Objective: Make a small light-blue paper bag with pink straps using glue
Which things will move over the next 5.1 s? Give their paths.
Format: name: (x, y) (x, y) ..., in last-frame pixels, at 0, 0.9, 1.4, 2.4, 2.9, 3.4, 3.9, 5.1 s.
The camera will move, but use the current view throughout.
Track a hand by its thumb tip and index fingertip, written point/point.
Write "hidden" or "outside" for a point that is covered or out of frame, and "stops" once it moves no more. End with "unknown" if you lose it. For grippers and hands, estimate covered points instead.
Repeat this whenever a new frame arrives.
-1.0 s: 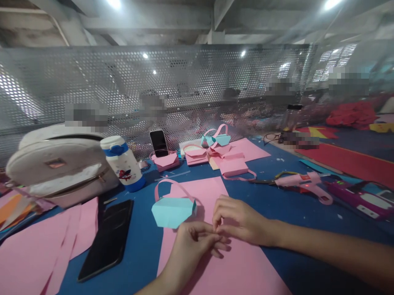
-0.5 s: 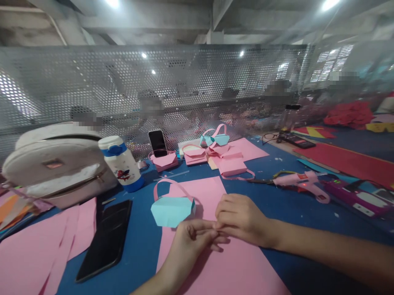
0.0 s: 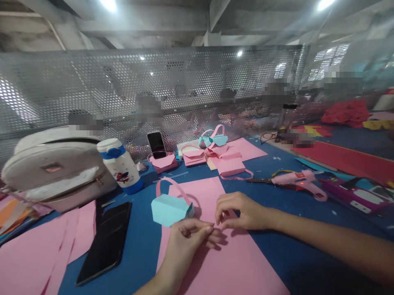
light-blue paper bag with pink strap: (171, 210) (169, 213) (168, 216) (161, 238) stops
left hand: (218, 223)/(218, 231) (220, 223)/(225, 231) (216, 224)/(226, 214) (229, 245)/(244, 254) (234, 262)/(252, 255) outside outside/(272, 294) outside/(269, 294)
right hand: (217, 232)/(217, 227) (213, 232)/(207, 231) (216, 211)/(217, 214) (248, 175)/(265, 189) (242, 186)/(242, 193) (230, 189)/(231, 192) (227, 189)/(228, 192) (232, 187)/(230, 189)

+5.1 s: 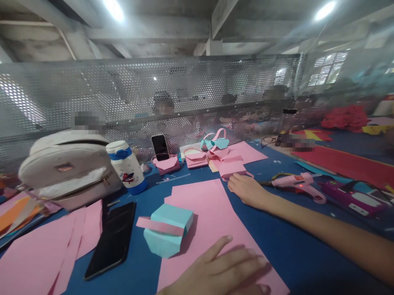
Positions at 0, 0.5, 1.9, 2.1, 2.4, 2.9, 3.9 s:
left hand: outside/(268, 287) (252, 294)/(263, 273) (167, 232)/(179, 202) (160, 235)/(168, 200) (160, 232)/(170, 202) (162, 231)/(175, 205) (211, 229)/(218, 230)

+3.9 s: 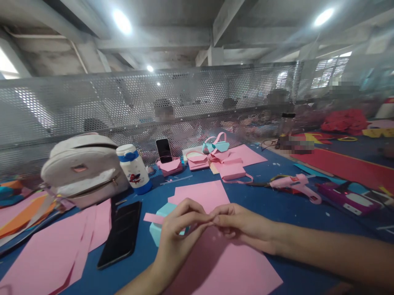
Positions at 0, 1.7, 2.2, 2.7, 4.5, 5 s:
light-blue paper bag with pink strap: (164, 221) (164, 221) (164, 221) (164, 221) (164, 221) (170, 228)
right hand: (211, 223)/(209, 223) (227, 239)/(228, 244) (245, 291)/(244, 294) outside (204, 210)/(197, 213) (184, 244)/(174, 203)

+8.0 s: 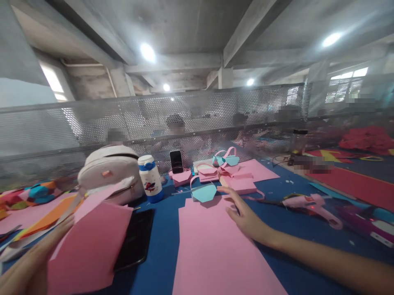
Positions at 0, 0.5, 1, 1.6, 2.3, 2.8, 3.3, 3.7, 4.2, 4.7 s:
creased pink paper sheet: hidden hidden (214, 257) (220, 261) (228, 273) (220, 257) (222, 252) (222, 252) (224, 257) (229, 262)
right hand: (227, 209)/(218, 191) (223, 242)/(209, 232) (217, 190)/(208, 207) (230, 218)/(226, 219) (230, 225)/(217, 223) (222, 225)/(213, 222) (224, 231)/(214, 226) (223, 232)/(213, 228) (218, 239)/(210, 228) (229, 230)/(228, 223)

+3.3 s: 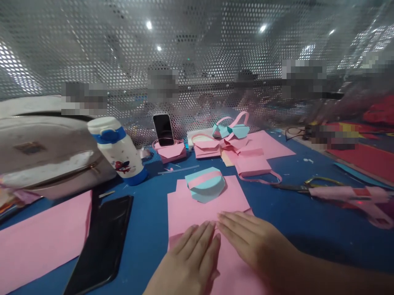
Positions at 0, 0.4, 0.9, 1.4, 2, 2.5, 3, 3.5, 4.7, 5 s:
creased pink paper sheet: (231, 272) (230, 272) (233, 276) (239, 278) outside outside outside outside (251, 286) outside
left hand: (217, 264)/(220, 237) (219, 280)/(220, 245) (219, 286)/(220, 248) (205, 285)/(209, 249) (179, 261)/(182, 260) (195, 258)/(189, 261) (206, 289)/(201, 266) (192, 286)/(203, 240) (219, 245)/(242, 230) (211, 254)/(239, 234)
right hand: (232, 237)/(217, 227) (233, 242)/(216, 230) (224, 250)/(211, 230) (238, 229)/(234, 217) (245, 215)/(249, 215) (238, 227)/(234, 224) (241, 209)/(231, 191) (242, 204)/(233, 195) (241, 221)/(242, 226) (248, 225)/(244, 223)

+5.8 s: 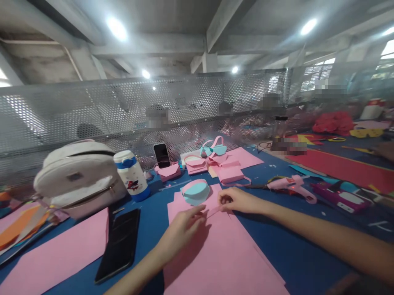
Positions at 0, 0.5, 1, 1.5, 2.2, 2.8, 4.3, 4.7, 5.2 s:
creased pink paper sheet: (222, 254) (242, 247) (240, 250) (240, 263) (229, 252) (230, 244) (221, 249) (221, 248) (218, 257)
left hand: (205, 218)/(211, 210) (209, 207)/(191, 225) (180, 241)/(166, 270) (196, 235)/(195, 255) (173, 241)/(174, 258) (176, 240)/(178, 257) (177, 226)/(184, 229) (170, 225)/(175, 205) (188, 220)/(192, 234)
right hand: (220, 209)/(221, 209) (212, 182)/(218, 186) (217, 177)/(226, 182) (199, 224)/(199, 225) (222, 198)/(224, 201) (231, 164)/(230, 169) (220, 203)/(222, 209) (225, 201)/(226, 205) (204, 213)/(204, 217)

